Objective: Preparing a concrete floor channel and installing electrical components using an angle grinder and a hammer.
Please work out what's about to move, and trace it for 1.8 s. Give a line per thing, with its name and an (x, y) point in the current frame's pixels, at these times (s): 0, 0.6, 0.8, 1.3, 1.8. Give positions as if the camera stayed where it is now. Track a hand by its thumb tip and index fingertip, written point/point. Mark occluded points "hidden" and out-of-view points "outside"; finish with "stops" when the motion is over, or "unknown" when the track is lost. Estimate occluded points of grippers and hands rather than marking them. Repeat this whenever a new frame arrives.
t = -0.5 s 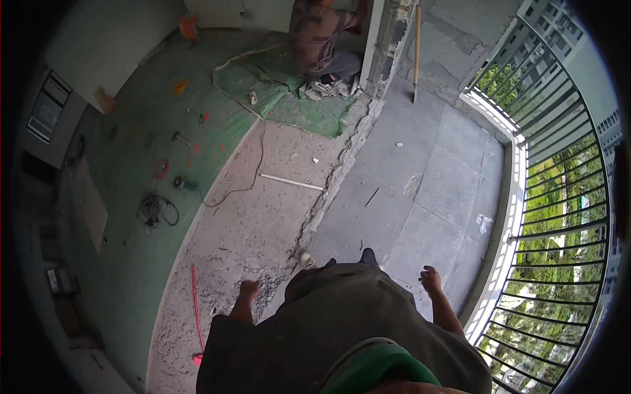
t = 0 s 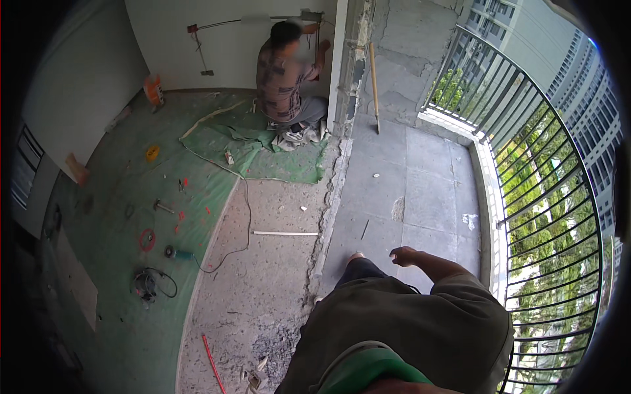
left hand: (301, 352)/(300, 354) (268, 320)/(268, 320) (284, 316)/(284, 321) (281, 263)/(279, 266) (287, 250)/(288, 255)
right hand: (393, 263)/(391, 257) (394, 169)/(392, 169) (383, 193)/(381, 193) (402, 232)/(401, 230) (400, 235)/(398, 233)

